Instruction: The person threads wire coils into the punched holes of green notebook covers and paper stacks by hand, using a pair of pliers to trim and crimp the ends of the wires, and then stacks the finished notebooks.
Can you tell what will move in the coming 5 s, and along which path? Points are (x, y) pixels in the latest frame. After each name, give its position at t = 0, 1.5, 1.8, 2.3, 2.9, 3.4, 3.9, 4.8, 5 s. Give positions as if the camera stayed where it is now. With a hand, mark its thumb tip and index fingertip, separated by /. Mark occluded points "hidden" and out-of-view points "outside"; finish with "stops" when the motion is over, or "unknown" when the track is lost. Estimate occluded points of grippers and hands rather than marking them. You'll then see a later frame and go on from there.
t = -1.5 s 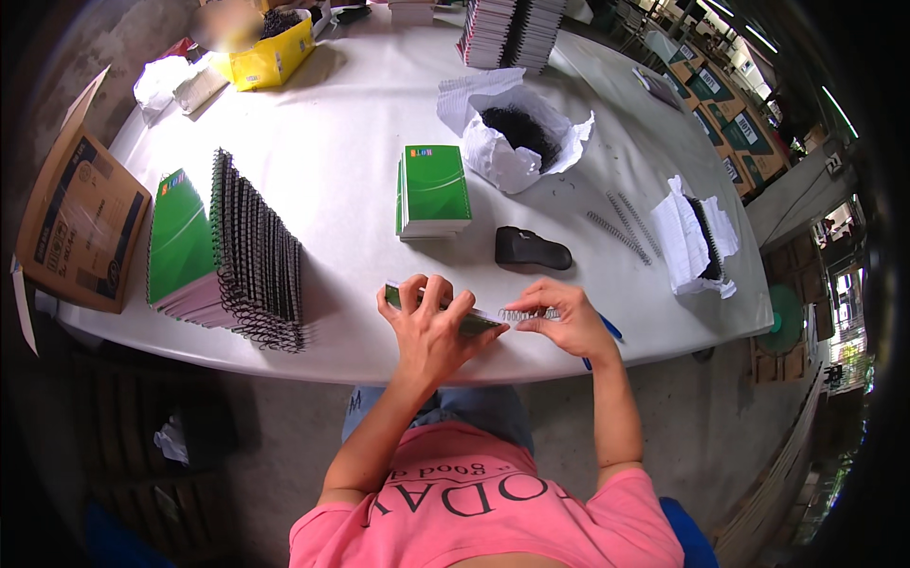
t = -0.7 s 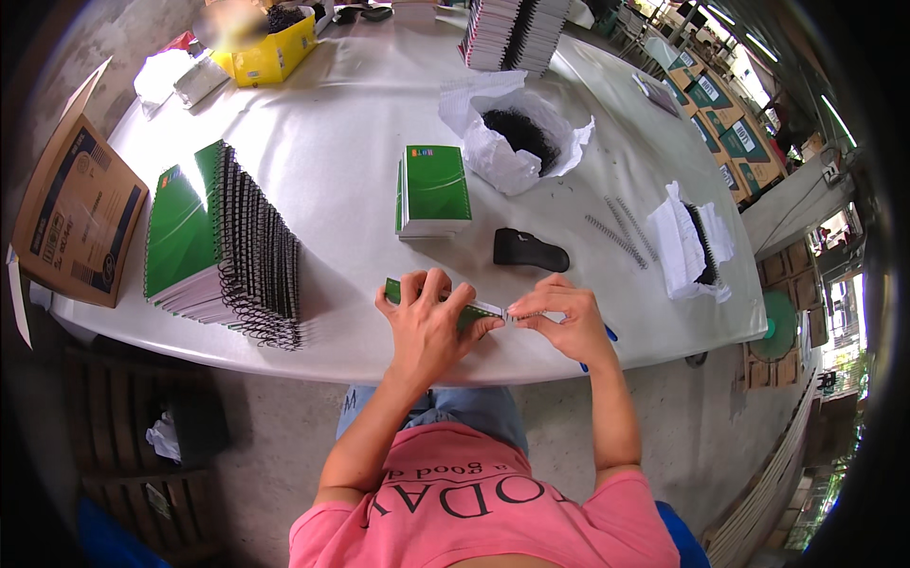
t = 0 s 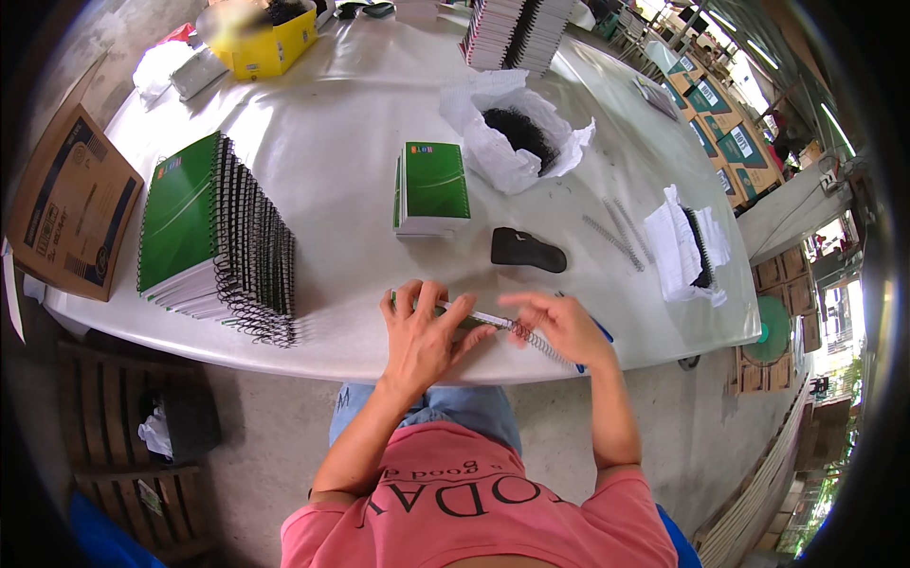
green notebook: (449, 314) (459, 308) (451, 309) (465, 311) (467, 301) (455, 284) (454, 259) (152, 198) (183, 213)
black wire coil: (533, 338) (526, 334) (510, 332) (486, 314) (485, 289) (465, 277) (469, 261) (115, 224) (146, 233)
black rubber pad: (528, 251) (522, 311) (467, 308) (443, 277) (545, 245) stops
blue-handled pliers: (597, 332) (597, 332) (597, 332) (597, 332) (575, 328) (485, 323) (471, 366) (589, 314) (589, 314)
left hand: (488, 330)/(472, 298) (476, 321)/(434, 289) (475, 319)/(418, 263) (477, 320)/(416, 259) (445, 292)/(427, 268) (441, 294)/(424, 288) (445, 301)/(438, 301) (140, 263)/(128, 254) (130, 267)/(154, 243)
right hand: (521, 313)/(509, 304) (519, 309)/(505, 294) (498, 300)/(466, 292) (481, 274)/(449, 259) (556, 344)/(582, 313) (480, 346)/(480, 306) (489, 354)/(458, 341) (195, 106)/(201, 88) (217, 149)/(221, 124)

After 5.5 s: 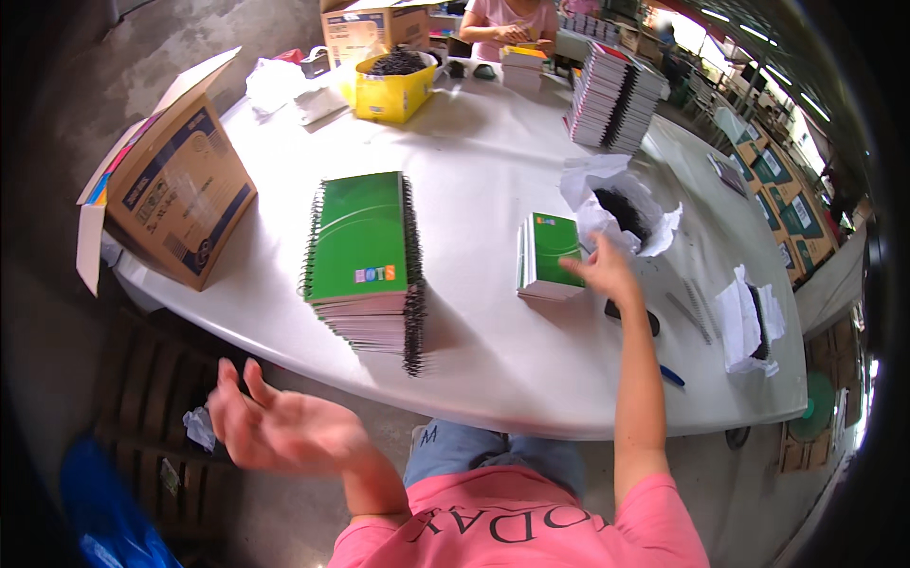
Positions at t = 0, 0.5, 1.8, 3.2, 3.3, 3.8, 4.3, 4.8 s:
green notebook: (556, 250) (562, 268) (547, 351) (555, 352) (558, 357) stops
black wire coil: (688, 315) (688, 315) (619, 370) (628, 390) (625, 387) (619, 363) (604, 346) (606, 355)
black rubber pad: (633, 317) (633, 317) (633, 317) (597, 374) (614, 360) (616, 311) (605, 314) (605, 314)
left hand: (272, 442)/(228, 402) (581, 345)/(591, 310) (585, 373)/(559, 345) (584, 374)/(559, 347) (582, 374)/(557, 346) (583, 367)/(557, 340) (574, 360)/(557, 333) (573, 366)/(556, 336)
right hand: (563, 262)/(589, 239) (574, 304)/(586, 272) (598, 372)/(589, 361) (604, 373)/(595, 359) (613, 367)/(604, 347) (633, 333)/(623, 307) (590, 352)/(595, 341) (601, 348)/(603, 345)

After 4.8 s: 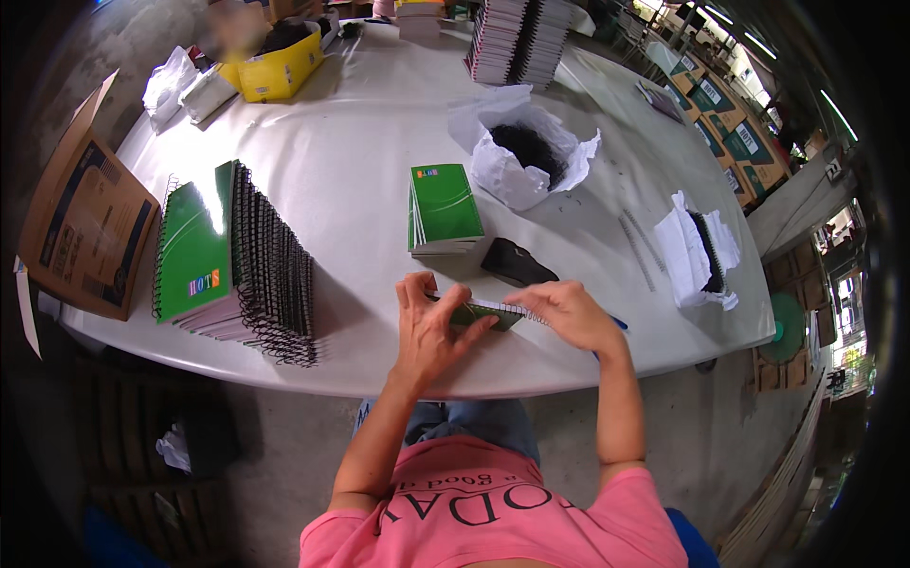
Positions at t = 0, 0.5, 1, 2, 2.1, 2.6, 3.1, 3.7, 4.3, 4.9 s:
green notebook: (476, 314) (462, 321) (471, 326) (477, 329) (480, 330) (477, 323) (461, 285) (440, 294) (200, 160) (162, 258)
black wire coil: (523, 311) (539, 343) (518, 336) (505, 339) (499, 333) (492, 305) (473, 279) (448, 286) (184, 158) (184, 242)
black rubber pad: (518, 264) (512, 327) (502, 307) (466, 315) (476, 301) (490, 262) stops
blue-handled pliers: (610, 324) (610, 324) (610, 324) (610, 324) (610, 324) (587, 319) (496, 342) (548, 321) (590, 317) (590, 317)
left hand: (491, 325)/(464, 296) (491, 337)/(459, 310) (490, 340)/(446, 295) (488, 341)/(433, 284) (489, 336)/(431, 278) (447, 309)/(426, 286) (455, 312)/(404, 274) (425, 311)/(361, 291) (165, 329)/(96, 304) (234, 306)/(168, 261)
right hand: (520, 302)/(523, 298) (529, 331)/(501, 320) (518, 312)/(500, 295) (495, 316)/(471, 303) (495, 306)/(475, 287) (576, 325)/(597, 290) (483, 358)/(487, 322) (540, 329)/(548, 303) (288, 30)/(293, 1) (175, 244)/(126, 210)

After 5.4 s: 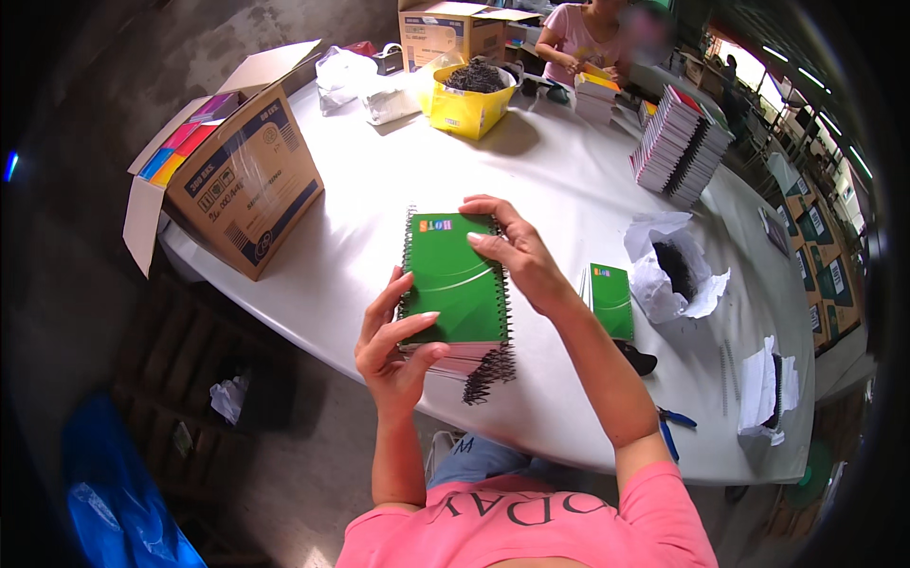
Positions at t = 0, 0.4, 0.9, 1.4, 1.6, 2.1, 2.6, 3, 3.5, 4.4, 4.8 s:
green notebook: (611, 300) (611, 300) (609, 326) (599, 391) (601, 391) (579, 390) (578, 387) (576, 394) (580, 397) (581, 401) (580, 389)
black wire coil: (725, 380) (725, 380) (725, 380) (723, 361) (704, 354) (644, 412) (633, 411) (634, 427) (640, 425) (626, 440) (644, 435)
black rubber pad: (640, 361) (640, 361) (640, 361) (640, 361) (640, 361) (640, 361) (640, 361) (627, 362) (621, 366) (616, 408) (624, 424)
left hand: (454, 348)/(432, 317) (380, 485)/(332, 380) (619, 408)/(645, 379) (602, 410)/(612, 379) (625, 412)/(610, 380) (608, 410)/(597, 380) (605, 411)/(600, 378) (595, 415)/(591, 391) (604, 421)/(586, 399) (595, 414)/(579, 389) (596, 407)/(575, 372)
right hand: (474, 235)/(465, 206) (586, 258)/(603, 231) (618, 344)/(632, 323) (719, 362)/(730, 350) (703, 361)/(703, 341) (624, 406)/(623, 396) (622, 407)/(624, 393) (635, 394)/(634, 372) (631, 385)/(630, 357) (630, 422)/(614, 410) (629, 406)/(613, 394)

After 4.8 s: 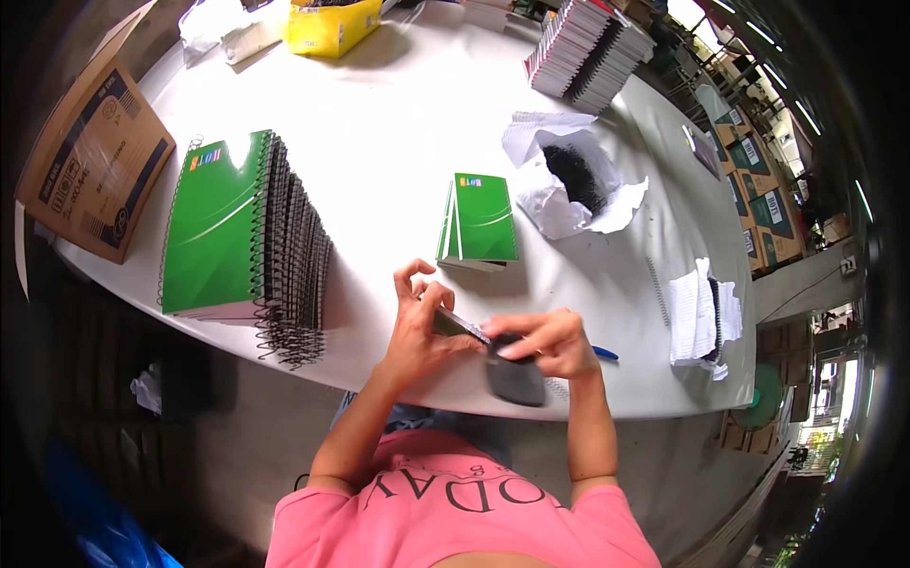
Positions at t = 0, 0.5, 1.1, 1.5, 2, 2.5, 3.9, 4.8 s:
green notebook: (458, 327) (477, 339) (471, 327) (481, 302) (481, 303) (499, 313) (209, 222) (209, 222)
green notebook: (485, 217) (485, 217) (485, 217) (485, 217) (485, 217) (485, 217) (487, 215) (489, 336)
black wire coil: (546, 381) (499, 354) (488, 316) (498, 297) (500, 305) (517, 303) (163, 222) (163, 222)
black wire coil: (660, 293) (660, 293) (660, 293) (660, 293) hidden hidden hidden (658, 272)
black rubber pad: (515, 372) (463, 318) (542, 275) stops
blue-handled pliers: (601, 356) (601, 356) (582, 358) (519, 365) (488, 395) (587, 382) stops
left hand: (483, 346)/(448, 307) (479, 337)/(428, 287) (456, 317)/(436, 287) (454, 321)/(451, 286) (450, 327)/(422, 280) (420, 326)/(398, 275) (265, 548)/(199, 516) (519, 359)/(507, 329)
right hand: (524, 344)/(497, 333) (502, 325)/(473, 309) (576, 363)/(593, 330) (505, 380)/(518, 346) (496, 380)/(468, 356) (532, 365)/(560, 328) (492, 224)/(521, 219) (648, 270)/(657, 260)

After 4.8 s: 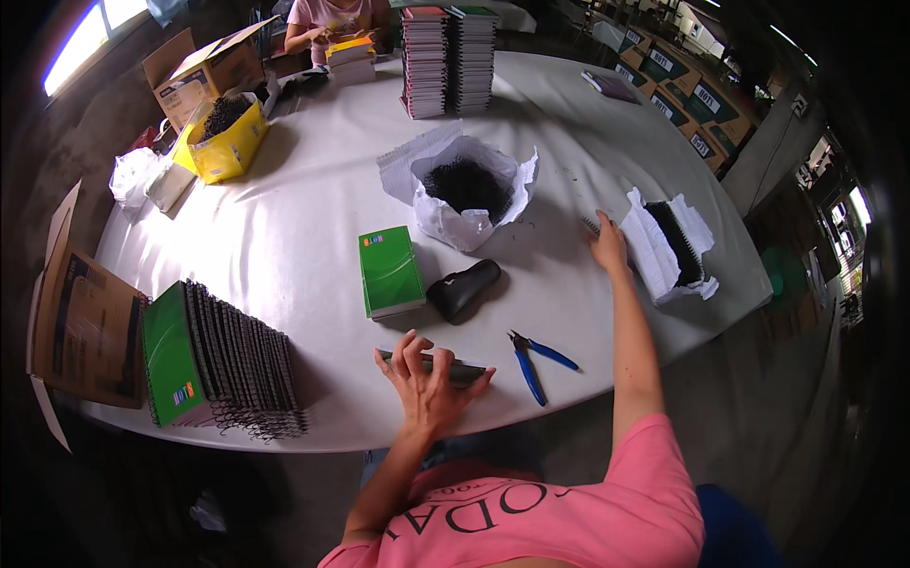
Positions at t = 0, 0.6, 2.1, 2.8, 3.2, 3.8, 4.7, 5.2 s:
green notebook: (435, 366) (414, 370) (419, 372) (421, 368) (424, 368) (422, 365) (386, 353) (365, 342)
black wire coil: (591, 229) (497, 361) (504, 378) (481, 368) (468, 367) (442, 349) (399, 337) (378, 330)
black rubber pad: (462, 290) (462, 290) (462, 367) (455, 351) (416, 360) (463, 295) (484, 291) (484, 291)
blue-handled pliers: (536, 359) (536, 359) (536, 359) (536, 359) (536, 359) (536, 359) (412, 395) (497, 371)
left hand: (481, 374)/(452, 353) (465, 375)/(434, 357) (457, 380)/(431, 368) (450, 374)/(411, 358) (444, 366)/(385, 337) (411, 351)/(389, 346) (390, 365)/(307, 347) (375, 362)/(301, 352)
right hand: (590, 229)/(595, 215) (475, 361)/(466, 355) (484, 367)/(461, 361) (489, 356)/(454, 352) (459, 349)/(430, 348) (513, 310)/(497, 283) (422, 411)/(416, 373) (498, 381)/(505, 349)

